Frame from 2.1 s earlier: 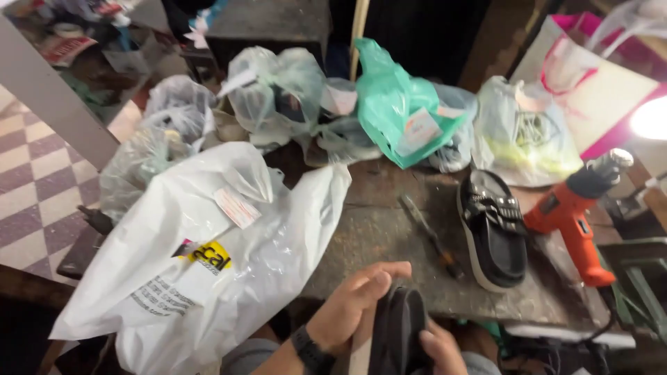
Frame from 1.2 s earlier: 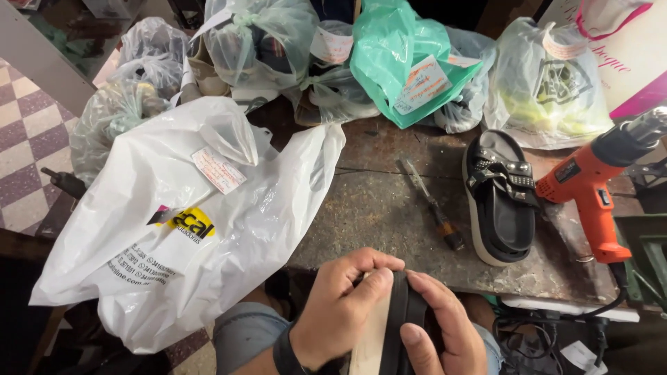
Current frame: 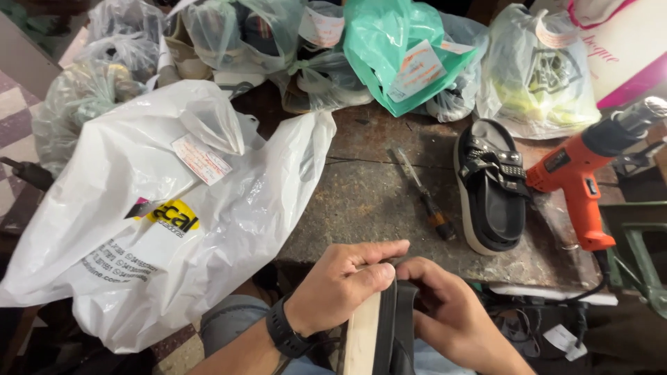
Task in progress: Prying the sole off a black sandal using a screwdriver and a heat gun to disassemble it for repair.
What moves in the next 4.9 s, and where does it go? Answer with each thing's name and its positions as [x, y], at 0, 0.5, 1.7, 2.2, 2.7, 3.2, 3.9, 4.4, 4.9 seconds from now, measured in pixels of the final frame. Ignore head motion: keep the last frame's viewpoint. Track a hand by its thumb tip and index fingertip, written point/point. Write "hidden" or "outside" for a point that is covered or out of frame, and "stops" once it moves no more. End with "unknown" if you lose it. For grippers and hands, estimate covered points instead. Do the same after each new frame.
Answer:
black studded platform sandal: [381, 328] [388, 336] [390, 348] [388, 349] [432, 340] [451, 247] [395, 257] [395, 250] [437, 235]
left hand: [388, 270]/[408, 245] [401, 279]/[425, 271] [404, 271]/[419, 285] [404, 286]/[409, 287] [435, 296]/[462, 299] [434, 251]/[426, 251] [386, 290]/[385, 295] [382, 255]/[391, 251] [435, 226]/[449, 214]
right hand: [397, 312]/[391, 284] [399, 310]/[399, 297] outside/[408, 349] outside/[415, 360] outside/[459, 325] [427, 245]/[449, 244] [399, 287]/[387, 230] [412, 266]/[389, 223] [435, 220]/[446, 222]

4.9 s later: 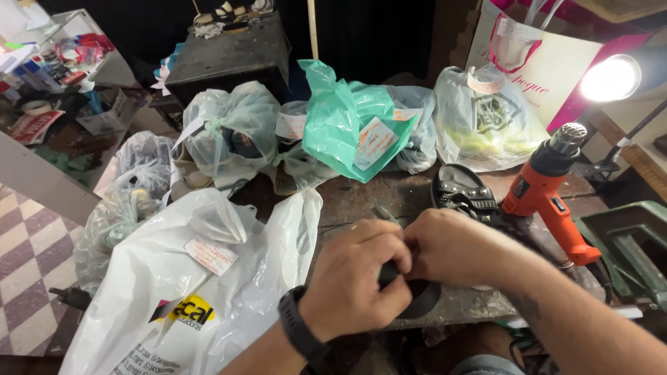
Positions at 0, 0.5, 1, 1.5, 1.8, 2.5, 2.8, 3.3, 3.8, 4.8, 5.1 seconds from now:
black studded platform sandal: [409, 286] [413, 280] [427, 299] [426, 302] [379, 284] [397, 271] [396, 275] [392, 266] [393, 269] outside outside
left hand: [395, 280]/[402, 268] [405, 250]/[406, 248] [418, 271]/[415, 273] [417, 263]/[427, 226] [388, 236]/[399, 212] [396, 230]/[407, 198] [401, 220]/[413, 193] [395, 223]/[406, 192] [407, 218]/[418, 189] [474, 339]/[441, 344] [438, 341]/[440, 344]
right hand: [411, 271]/[421, 271] [407, 250]/[405, 241] [413, 250]/[415, 247] [410, 256]/[416, 258] [399, 270]/[402, 272] [409, 244]/[400, 234] [418, 247]/[412, 246] [428, 232]/[406, 233] [382, 293]/[410, 233] outside outside

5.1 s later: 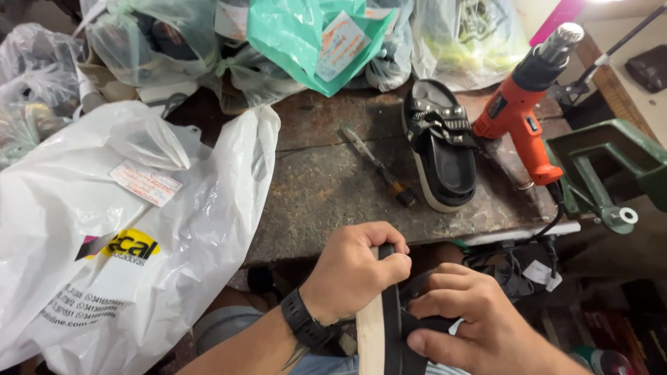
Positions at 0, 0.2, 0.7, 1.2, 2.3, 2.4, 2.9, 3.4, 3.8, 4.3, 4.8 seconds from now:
black studded platform sandal: [392, 331] [391, 331] [366, 334] [352, 343] [353, 345] [353, 346] [312, 212] [299, 207] [318, 217] [323, 223] [323, 217]
screwdriver with orange and black handle: hidden hidden hidden hidden hidden hidden hidden [367, 152] [384, 211] [359, 272] [351, 256]
left hand: [404, 263]/[404, 265] [403, 261]/[404, 263] [388, 262]/[386, 268] [368, 271]/[370, 280] [356, 277]/[359, 285] [354, 277]/[356, 286] [289, 167]/[287, 162] [216, 218]/[217, 211] [263, 255]/[265, 226] [303, 254]/[296, 232] [301, 242]/[289, 243]
right hand: [408, 341]/[409, 320] [413, 337]/[411, 316] [385, 349]/[382, 316] [388, 332]/[363, 304] [407, 347]/[405, 345] [404, 351]/[402, 347] [349, 199]/[307, 183] [378, 184]/[380, 151] [415, 239]/[396, 208] [408, 298]/[373, 270] [401, 278]/[368, 252]

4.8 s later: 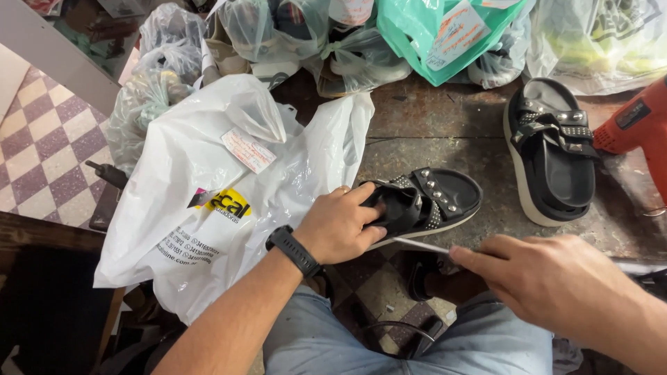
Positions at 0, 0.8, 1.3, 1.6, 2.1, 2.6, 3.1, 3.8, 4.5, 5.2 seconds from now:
screwdriver with orange and black handle: [443, 251] [426, 250] [433, 243] [415, 234] [417, 262] [423, 244] [415, 257] [420, 248] [403, 251] [424, 241]
left hand: [384, 230]/[369, 229] [387, 224]/[382, 223] [395, 227]/[376, 225] [398, 226]/[372, 229] [398, 221]/[365, 229] [398, 224]/[368, 228] [397, 216]/[369, 228] [398, 220]/[369, 227] [400, 216]/[369, 228] [400, 214]/[369, 226]
right hand: [489, 285]/[456, 251] [461, 278]/[433, 249] [474, 272]/[445, 244] [447, 232]/[426, 232] [443, 306]/[424, 269] [464, 272]/[433, 246] [442, 295]/[421, 259] [485, 276]/[432, 248] [422, 286]/[408, 253] [479, 262]/[431, 240]

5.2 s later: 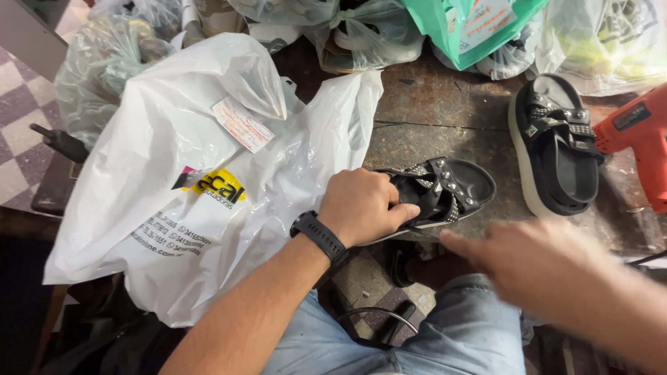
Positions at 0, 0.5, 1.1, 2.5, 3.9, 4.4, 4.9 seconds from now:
black studded platform sandal: [419, 198] [420, 201] [426, 192] [426, 186] [446, 158] [467, 174] [468, 175]
screwdriver with orange and black handle: [438, 235] [432, 245] [508, 184] [494, 171] stops
orange heat gun: [642, 125] [642, 125] [642, 125] [642, 125] [651, 125] outside [560, 286]
left hand: [417, 207]/[381, 219] [416, 211]/[385, 218] [421, 203]/[386, 216] [456, 257]/[438, 193] [492, 225]/[481, 160] [499, 173]/[472, 158] [498, 158]/[450, 171]
right hand: [498, 259]/[443, 234] [460, 284]/[441, 248] [524, 221]/[516, 189] [461, 239]/[463, 199] [620, 193]/outside outside [530, 302]/[536, 297]

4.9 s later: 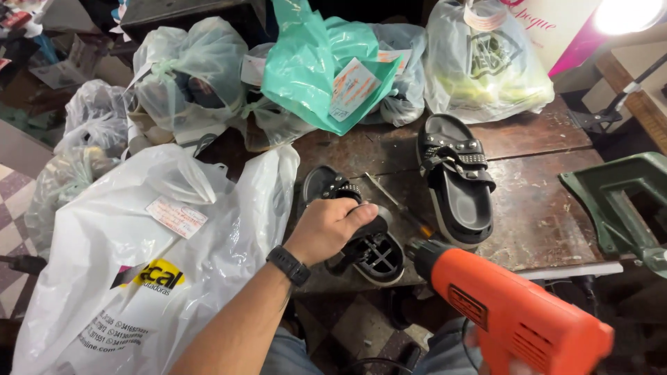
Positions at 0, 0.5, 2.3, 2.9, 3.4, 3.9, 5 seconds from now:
black studded platform sandal: [352, 227] [343, 228] [343, 217] [342, 223] [337, 247] [341, 256] [355, 368]
orange heat gun: [505, 307] [459, 290] [613, 301] [527, 130] [521, 139] stops
left hand: [375, 207]/[336, 226] [374, 210]/[344, 234] [392, 271]/[368, 249] [365, 267]/[360, 217] [374, 276]/[352, 253] [361, 238]/[356, 207] [372, 291]/[375, 295]
right hand: [486, 329]/[488, 323] [478, 334]/[472, 266] [587, 347]/[612, 270] [521, 164]/[545, 147] [391, 280]/[399, 257] [382, 263]/[394, 236] outside/[380, 348]

